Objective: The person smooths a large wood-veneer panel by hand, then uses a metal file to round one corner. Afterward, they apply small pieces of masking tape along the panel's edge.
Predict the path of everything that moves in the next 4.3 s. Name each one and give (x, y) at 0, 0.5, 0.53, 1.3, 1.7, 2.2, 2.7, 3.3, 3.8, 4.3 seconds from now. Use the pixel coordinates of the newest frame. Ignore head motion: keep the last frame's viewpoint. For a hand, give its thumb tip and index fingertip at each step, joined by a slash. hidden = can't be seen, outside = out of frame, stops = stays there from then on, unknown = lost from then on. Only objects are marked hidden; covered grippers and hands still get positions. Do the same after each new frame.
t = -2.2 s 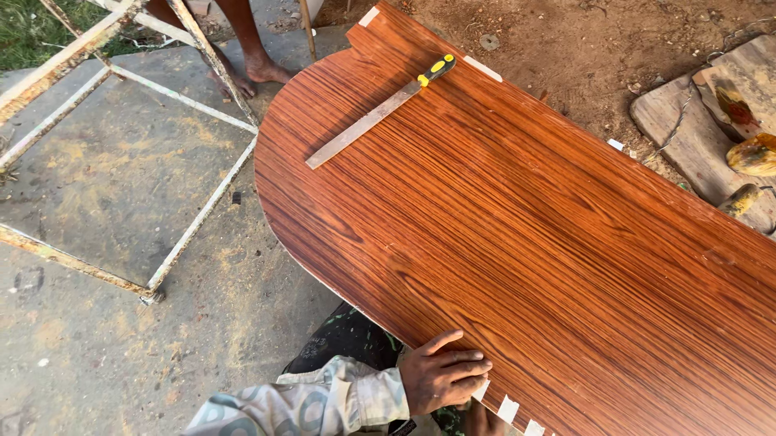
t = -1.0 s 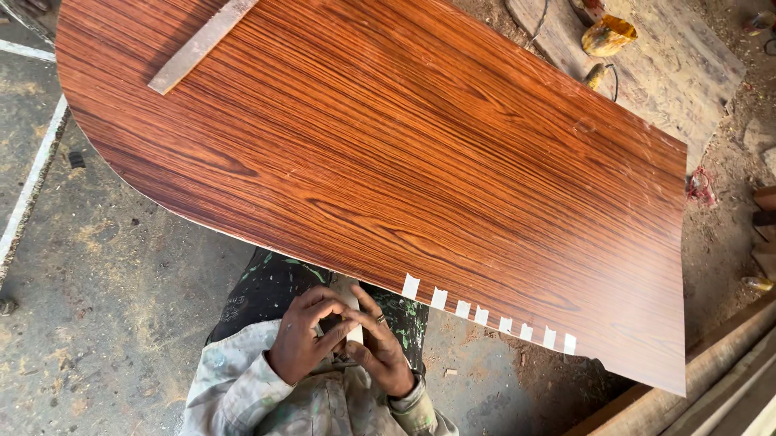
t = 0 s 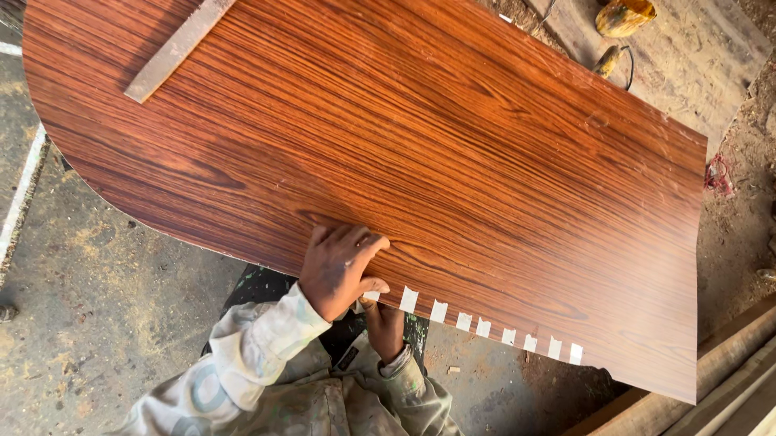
roll of masking tape: (359, 305) (353, 308) (353, 309) (344, 313) (349, 339) (334, 341) (331, 306) (336, 307) (326, 302) (325, 328)
left hand: (385, 287)/(379, 247) (365, 300)/(382, 282) (366, 299)/(383, 281) (383, 284)/(392, 277) (353, 336)/(349, 312) (333, 325)/(334, 313) (349, 274)/(333, 260) (333, 285)/(349, 267) (352, 278)/(359, 267) (318, 307)/(319, 289)
right hand: (363, 291)/(366, 276) (365, 281)/(368, 265) (365, 281)/(368, 264) (351, 283)/(352, 253) (357, 348)/(346, 323) (331, 332)/(322, 306) (329, 278)/(330, 263) (335, 269)/(333, 253) (362, 261)/(340, 239) (327, 337)/(318, 302)

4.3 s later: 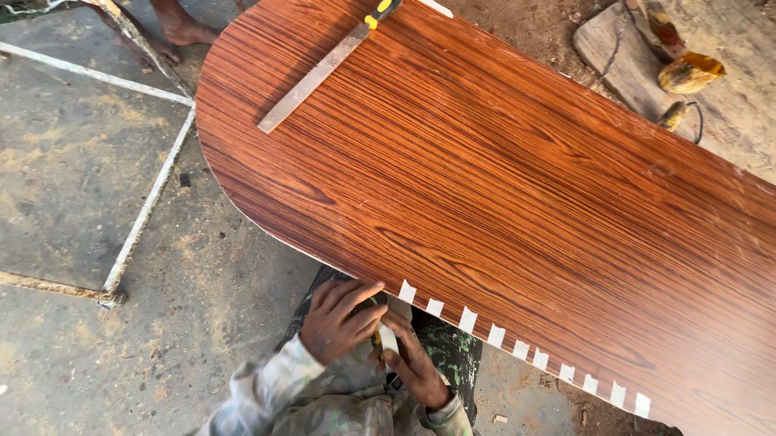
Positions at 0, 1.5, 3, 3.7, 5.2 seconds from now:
roll of masking tape: (384, 343) (368, 304) (378, 316) (360, 324) (385, 308)
left hand: (382, 320)/(386, 302) (399, 282)/(381, 263) (382, 269)/(395, 253) (357, 318)/(351, 303) (374, 272)/(360, 248)
right hand: (386, 351)/(380, 318) (373, 282)/(365, 276) (388, 294)/(376, 288) (354, 329)/(345, 307) (354, 267)/(343, 262)

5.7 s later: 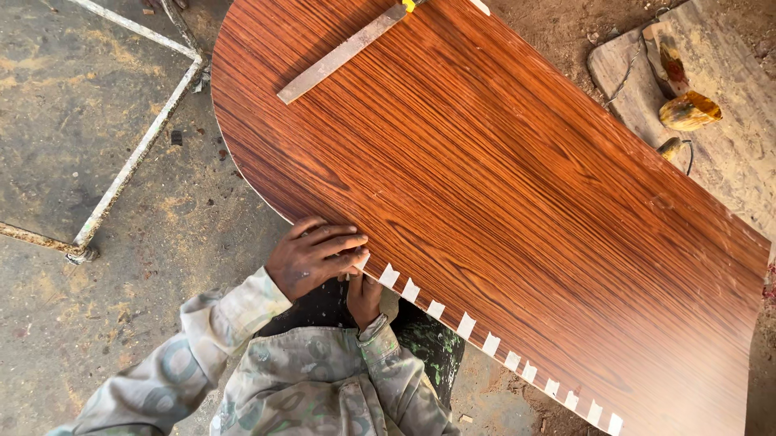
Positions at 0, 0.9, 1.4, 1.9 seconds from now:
roll of masking tape: (383, 303) (340, 304) (326, 310) (319, 291)
left hand: (356, 267)/(371, 250) (373, 263)/(379, 234) (328, 302)/(324, 284) (329, 266)/(335, 256)
right hand: (352, 252)/(344, 242) (356, 285)/(340, 270) (326, 318)/(317, 283) (328, 275)/(323, 257)

